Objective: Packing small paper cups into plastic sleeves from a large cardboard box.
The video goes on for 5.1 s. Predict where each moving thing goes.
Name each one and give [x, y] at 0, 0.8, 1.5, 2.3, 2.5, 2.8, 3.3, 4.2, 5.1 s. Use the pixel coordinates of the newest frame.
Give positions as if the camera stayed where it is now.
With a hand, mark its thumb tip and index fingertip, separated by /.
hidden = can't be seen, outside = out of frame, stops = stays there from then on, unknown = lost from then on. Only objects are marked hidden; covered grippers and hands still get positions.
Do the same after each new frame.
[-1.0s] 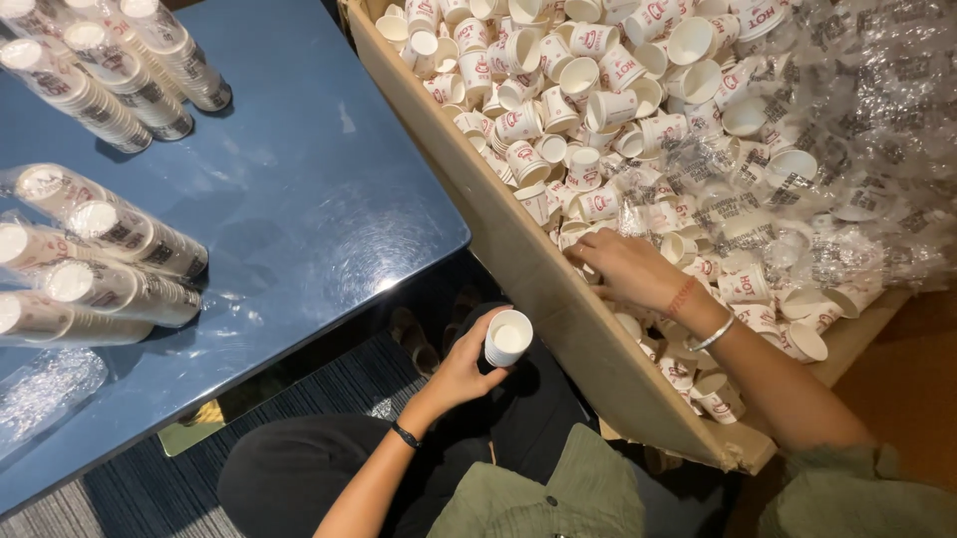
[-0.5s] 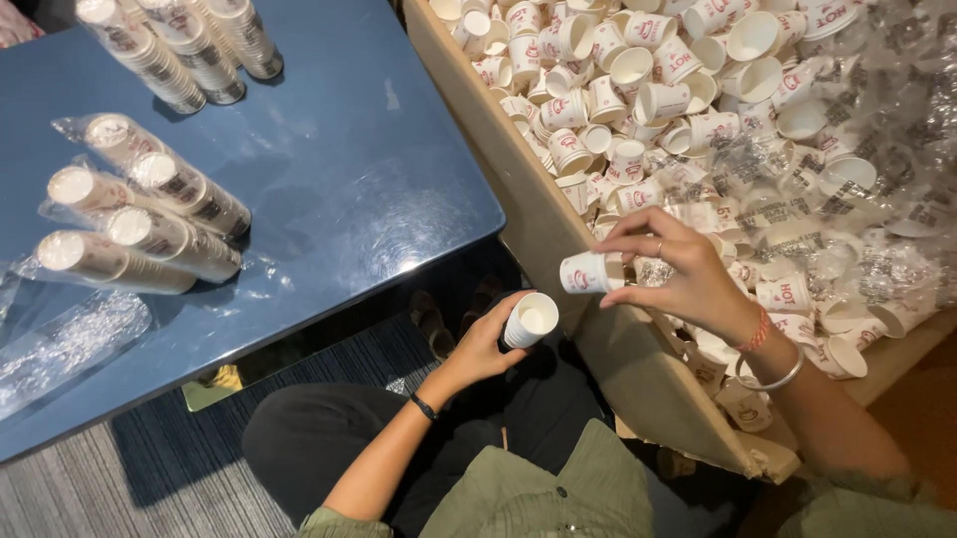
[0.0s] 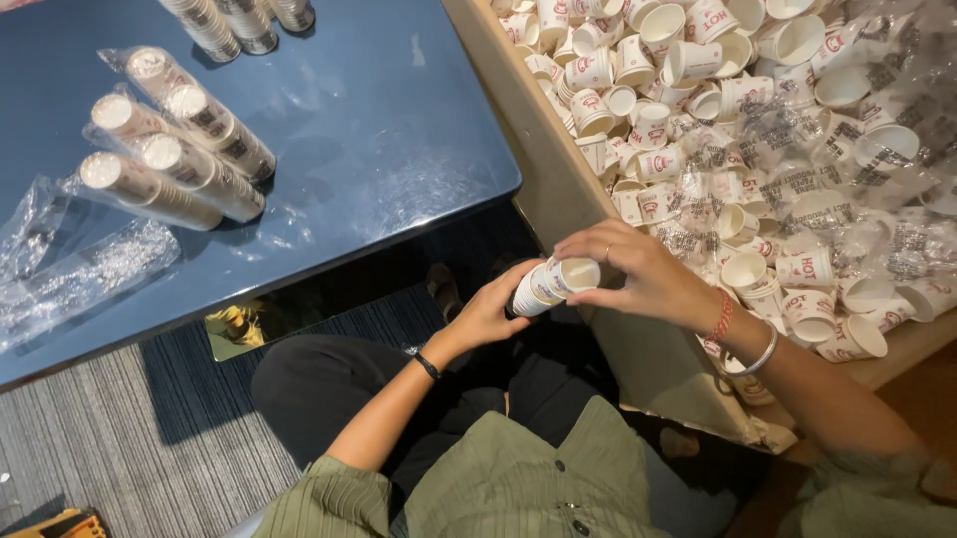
stack of white paper cups: [531, 294] [518, 376] [526, 376] [554, 380] [548, 378] [559, 386] [558, 379] [556, 379] [569, 383]
white paper cup with red print: [565, 278] [526, 367] [528, 368] [558, 376] hidden hidden hidden hidden hidden
white paper cup with red print: hidden hidden [701, 312] [668, 332] [577, 376] [562, 383] [561, 374] hidden hidden
white paper cup with red print: hidden [714, 369] [714, 369] [714, 369] [714, 369] [714, 369] [767, 305] [558, 382] [578, 382]
left hand: [528, 320]/[539, 261] [530, 401]/[507, 342] [536, 399]/[501, 343] [556, 400]/[532, 350] [555, 400]/[540, 352] [552, 405]/[542, 357] [566, 403]/[536, 358] [568, 406]/[530, 362] [574, 405]/[543, 365]
right hand: [574, 303]/[560, 256] [541, 388]/[540, 379] [705, 338]/[686, 289] [681, 358]/[694, 353] [597, 397]/[608, 386] [711, 333]/[725, 311] [756, 317]/[771, 309] [753, 316]/[761, 294] [744, 329]/[740, 323]

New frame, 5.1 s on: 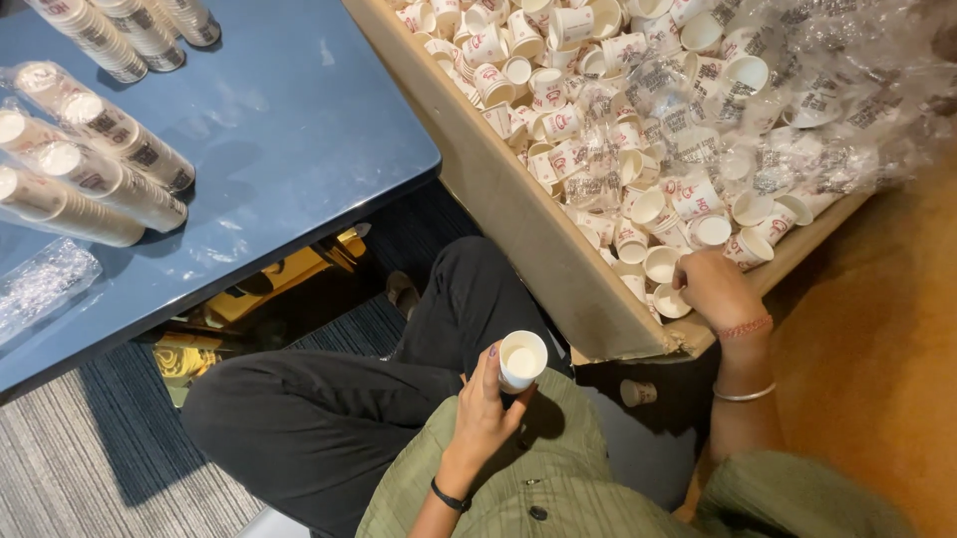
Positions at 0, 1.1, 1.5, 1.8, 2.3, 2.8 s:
stack of white paper cups: [520, 362] [524, 363] [520, 374] [514, 371] [587, 365] [728, 317]
white paper cup with red print: hidden [660, 323] [552, 376] [567, 390] [651, 395] [766, 387]
left hand: [532, 384]/[489, 347] [525, 389]/[494, 346] [506, 390]/[506, 354] [486, 373]/[508, 345] [490, 236]/[492, 210] [607, 206]/[610, 194]
right hand: [685, 288]/[681, 283] [680, 312]/[672, 314] [550, 360]/[548, 342] [552, 371]/[497, 335] [588, 324]/[550, 337] [761, 294]/[708, 272]

